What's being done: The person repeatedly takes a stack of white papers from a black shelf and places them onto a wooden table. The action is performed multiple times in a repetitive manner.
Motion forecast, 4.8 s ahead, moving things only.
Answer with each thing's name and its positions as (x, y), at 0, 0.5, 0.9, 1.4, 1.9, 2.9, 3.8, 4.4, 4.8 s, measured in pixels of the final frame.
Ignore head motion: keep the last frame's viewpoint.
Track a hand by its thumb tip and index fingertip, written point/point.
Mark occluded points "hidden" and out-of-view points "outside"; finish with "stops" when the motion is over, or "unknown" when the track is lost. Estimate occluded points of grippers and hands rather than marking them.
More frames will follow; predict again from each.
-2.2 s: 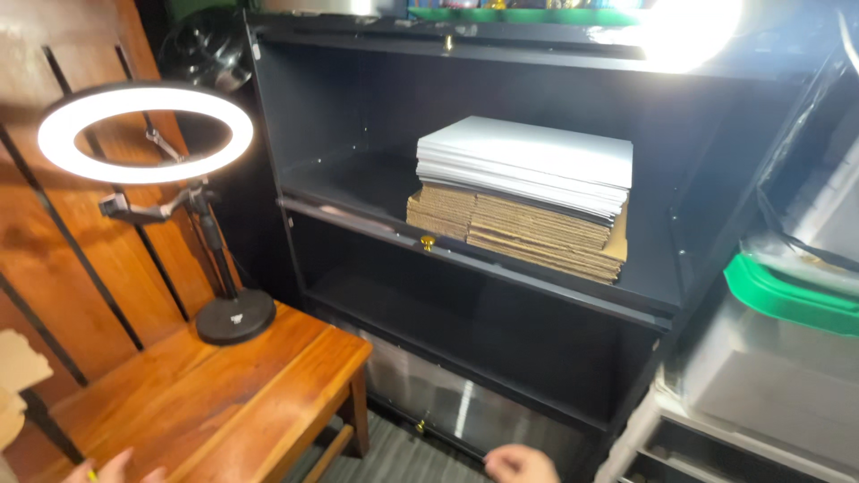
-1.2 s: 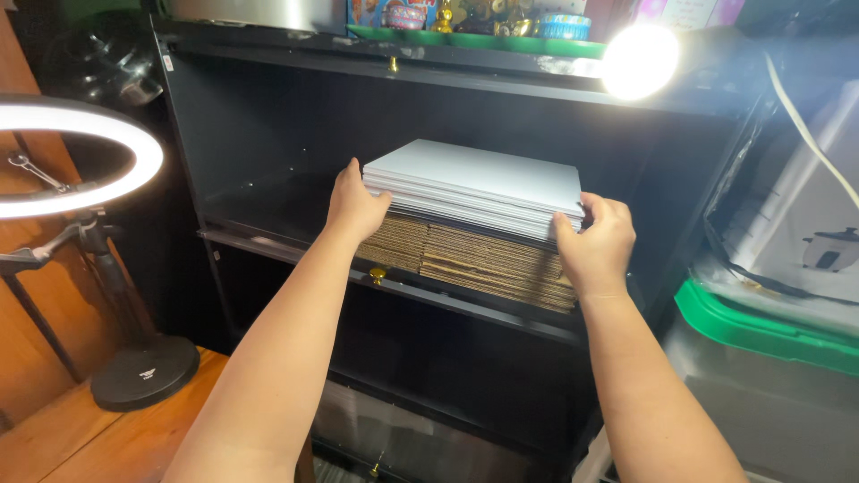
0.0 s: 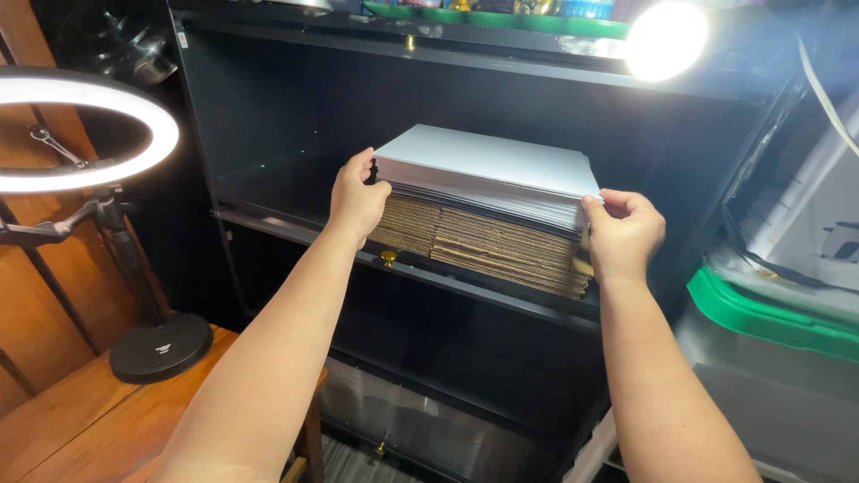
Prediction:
white rectangular sheet: (486, 158) (490, 158) (492, 159) (491, 180) (456, 190) (163, 343) (196, 447) (188, 447) (187, 446)
left hand: (385, 189)/(369, 153) (390, 182)/(377, 152) (397, 182)/(371, 151) (354, 176)/(356, 174) (308, 200)/(313, 198) outside outside outside outside
right hand: (589, 200)/(603, 193) (593, 201)/(604, 195) (599, 203)/(610, 195) (628, 230)/(635, 229) (602, 239)/(609, 237) (362, 325)/(360, 316) (328, 422)/(326, 417) (324, 420)/(327, 409) (318, 424)/(323, 406)

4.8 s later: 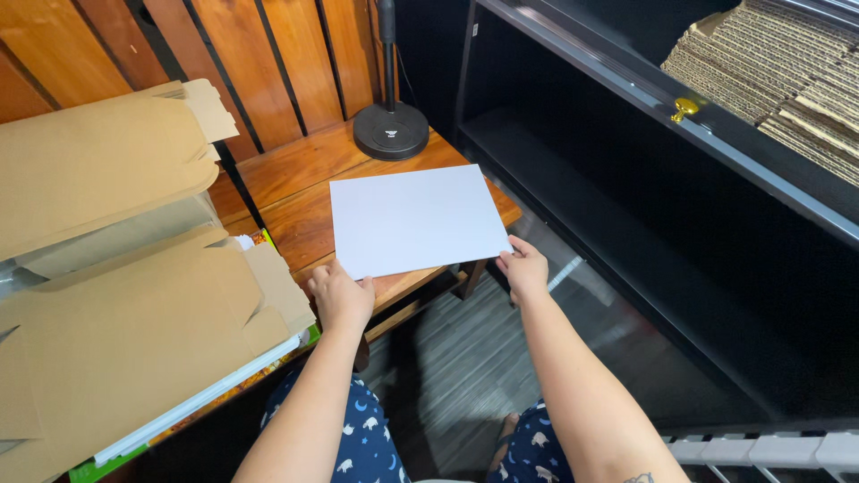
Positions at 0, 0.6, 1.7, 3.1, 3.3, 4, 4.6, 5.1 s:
white rectangular sheet: (416, 219) (414, 223) (453, 232) stops
left hand: (366, 282)/(339, 268) (368, 287)/(332, 262) (416, 258)/(382, 231) outside outside outside outside outside
right hand: (503, 251)/(511, 238) (508, 271)/(518, 261) (618, 251)/(623, 241) outside outside outside outside outside

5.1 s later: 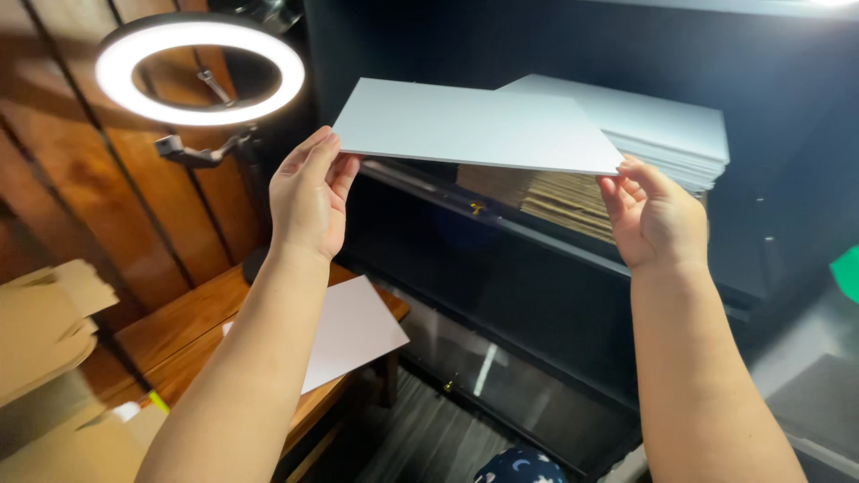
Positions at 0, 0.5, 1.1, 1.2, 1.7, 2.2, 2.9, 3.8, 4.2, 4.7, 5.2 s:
white rectangular sheet: (472, 125) (350, 158) (301, 219) (300, 230) (299, 291) (308, 330) (300, 343) (301, 343) (302, 344) (318, 331) (318, 331)
left hand: (333, 138)/(330, 130) (194, 203)/(192, 194) (170, 292)/(160, 277) (175, 308)/(165, 293) (223, 374)/(199, 364) (276, 400)/(222, 397) (265, 416)/(223, 406) (263, 421)/(226, 410) (262, 425)/(227, 414) (287, 398)/(249, 381) (434, 230)/(424, 210)
right hand: (616, 167)/(619, 160) (500, 183)/(505, 175) (441, 239)/(445, 226) (434, 249)/(439, 236) (409, 302)/(411, 289) (403, 332)/(405, 321) (379, 358)/(393, 338) (384, 361)/(394, 340) (385, 365)/(395, 341) (398, 350)/(407, 323) (642, 208)/(644, 197)

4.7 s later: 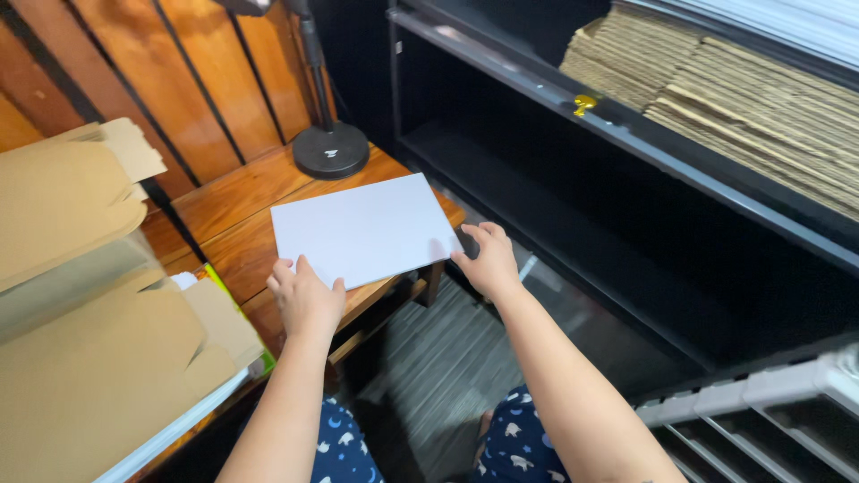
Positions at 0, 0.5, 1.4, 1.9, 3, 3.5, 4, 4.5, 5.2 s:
white rectangular sheet: outside outside outside outside outside outside outside outside (416, 1)
left hand: (339, 285)/(302, 262) (526, 121)/(518, 92) outside outside outside outside outside outside (189, 76)/(192, 63)
right hand: (454, 255)/(466, 228) (856, 119)/outside outside outside outside outside outside outside (658, 49)/(651, 46)

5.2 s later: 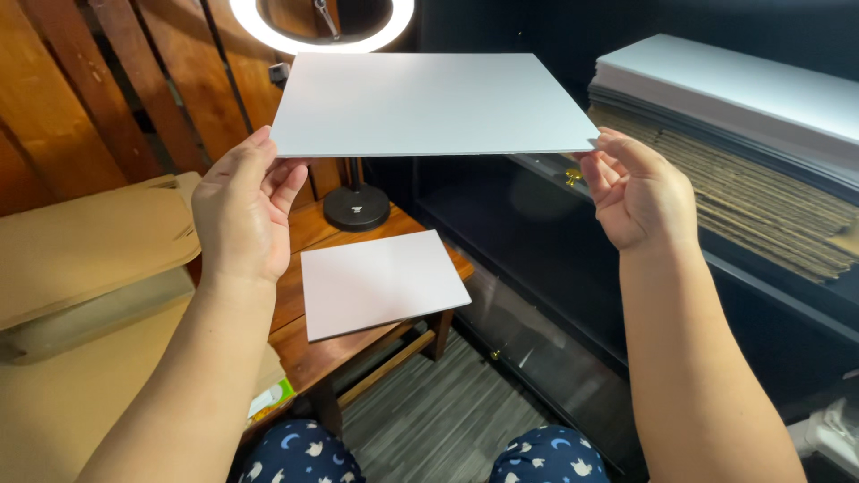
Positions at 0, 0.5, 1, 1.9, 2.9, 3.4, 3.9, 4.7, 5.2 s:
white rectangular sheet: (424, 103) (386, 154) (381, 208) (377, 273) (369, 274) (370, 274) (370, 277) (386, 278) (386, 278)
left hand: (267, 144)/(268, 136) (260, 220)/(252, 203) (289, 275)/(281, 260) (307, 326)/(303, 315) (308, 332)/(302, 319) (317, 336)/(312, 321) (319, 339)/(313, 325) (398, 284)/(383, 264) (539, 166)/(534, 152)
right hand: (600, 138)/(600, 135) (530, 187)/(533, 183) (492, 239)/(495, 233) (460, 294)/(462, 287) (449, 301)/(454, 291) (450, 306)/(451, 292) (449, 308)/(452, 296) (561, 262)/(565, 252) outside

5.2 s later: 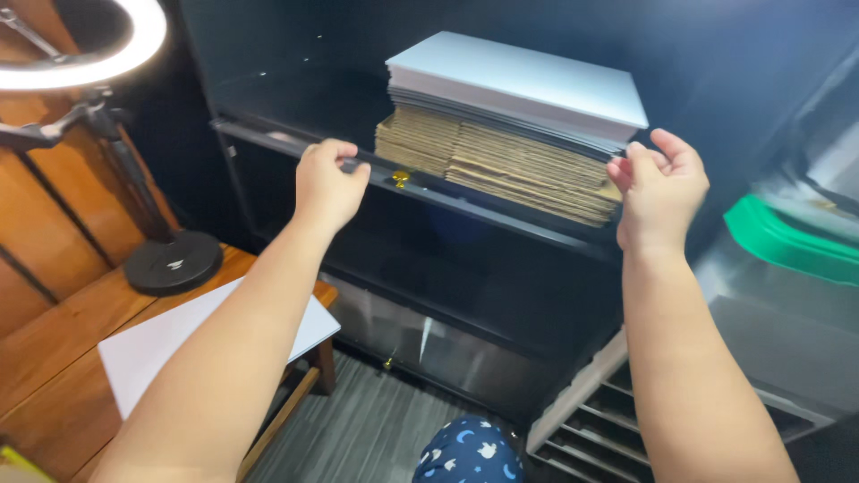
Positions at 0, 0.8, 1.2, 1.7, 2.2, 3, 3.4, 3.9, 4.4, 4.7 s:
white rectangular sheet: (517, 76) (520, 70) (526, 67) (524, 70) (511, 81) (361, 106) (204, 147) (126, 235) (175, 286) (199, 314)
left hand: (365, 165)/(356, 151) (406, 63)/(383, 55) (405, 60)/(388, 57) (398, 61)/(385, 62) (361, 76)/(353, 74) (165, 151)/(162, 134) outside outside (62, 407)/(28, 391) (107, 425)/(78, 412)
right hand: (636, 145)/(654, 134) (640, 115)/(648, 119) (643, 109)/(646, 114) (647, 115)/(656, 121) (639, 134)/(649, 133) (536, 162)/(542, 136) (418, 181)/(423, 150) (332, 237)/(336, 209) (326, 278)/(327, 262) (329, 305)/(326, 291)

